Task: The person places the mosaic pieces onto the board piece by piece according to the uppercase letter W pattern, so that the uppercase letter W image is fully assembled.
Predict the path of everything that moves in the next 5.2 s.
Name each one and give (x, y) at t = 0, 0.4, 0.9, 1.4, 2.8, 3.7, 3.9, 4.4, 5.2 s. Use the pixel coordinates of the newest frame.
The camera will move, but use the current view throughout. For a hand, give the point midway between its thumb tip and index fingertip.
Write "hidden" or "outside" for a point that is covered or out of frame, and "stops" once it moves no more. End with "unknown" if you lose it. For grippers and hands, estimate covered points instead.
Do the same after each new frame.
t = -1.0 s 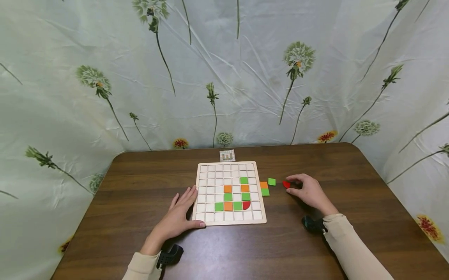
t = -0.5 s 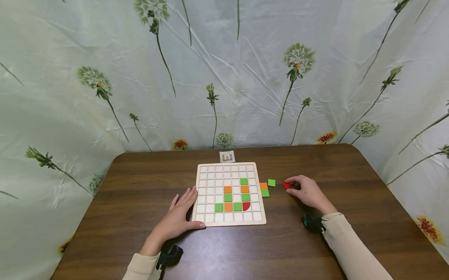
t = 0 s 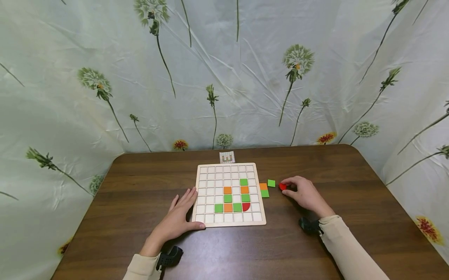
red quarter-circle tile: (283, 187) (275, 189) (262, 193) (250, 197) (219, 206) (210, 207) stops
right hand: (281, 189) (273, 191) (260, 195) (248, 200) (216, 208) (206, 210) (206, 210) (208, 210) (215, 202)

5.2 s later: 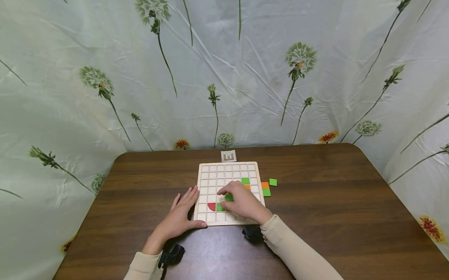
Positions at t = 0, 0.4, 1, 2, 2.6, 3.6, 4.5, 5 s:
green square tile: (273, 182) (273, 182) (273, 182) (273, 182) (273, 182) (266, 181) (245, 189) (232, 193)
right hand: (217, 201) (236, 192) (263, 184) (274, 183) (273, 184) (266, 183) (244, 191) (231, 194)

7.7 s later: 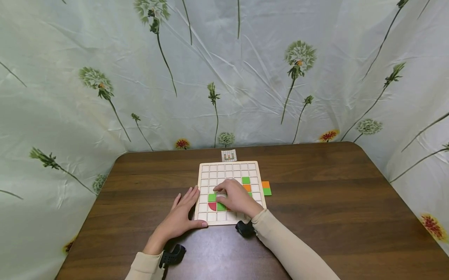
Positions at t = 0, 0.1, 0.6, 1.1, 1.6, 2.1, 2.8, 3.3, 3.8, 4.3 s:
orange square tile: (266, 184) (266, 184) (266, 184) (266, 184) (265, 184) (267, 182) (267, 182) (267, 181) (265, 181) (256, 181)
right hand: (213, 196) (216, 193) (238, 187) (256, 183) (263, 181) (266, 180) (267, 182) (268, 183) (265, 183) (256, 183)

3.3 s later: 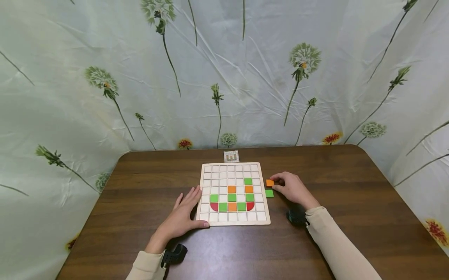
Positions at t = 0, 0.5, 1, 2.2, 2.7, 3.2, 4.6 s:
orange square tile: (269, 183) (267, 182) (259, 182) (232, 189) (223, 190) (218, 190) (215, 190)
right hand: (270, 185) (268, 184) (259, 184) (230, 191) (222, 192) (217, 191) (214, 190)

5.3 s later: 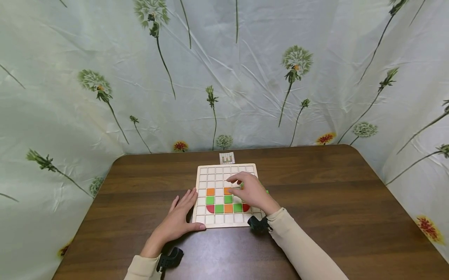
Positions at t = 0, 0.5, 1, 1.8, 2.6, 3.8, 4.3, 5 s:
green square tile: (265, 194) (265, 194) (265, 194) (265, 194) (265, 193) (260, 187) (252, 188) (238, 185)
right hand: (226, 187) (246, 187) (261, 189) (265, 194) (265, 195) (260, 189) (251, 190) (236, 188)

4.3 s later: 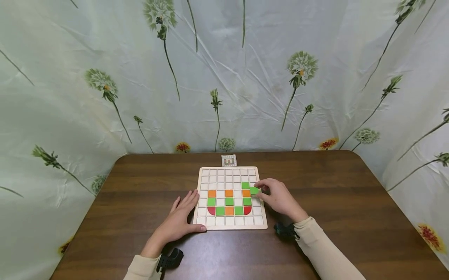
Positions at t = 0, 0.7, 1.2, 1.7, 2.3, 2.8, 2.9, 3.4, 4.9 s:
green square tile: (254, 191) (240, 188) (231, 187) (224, 186) (217, 184) (215, 184) stops
right hand: (253, 192) (238, 190) (229, 189) (222, 188) (215, 185) (213, 185) stops

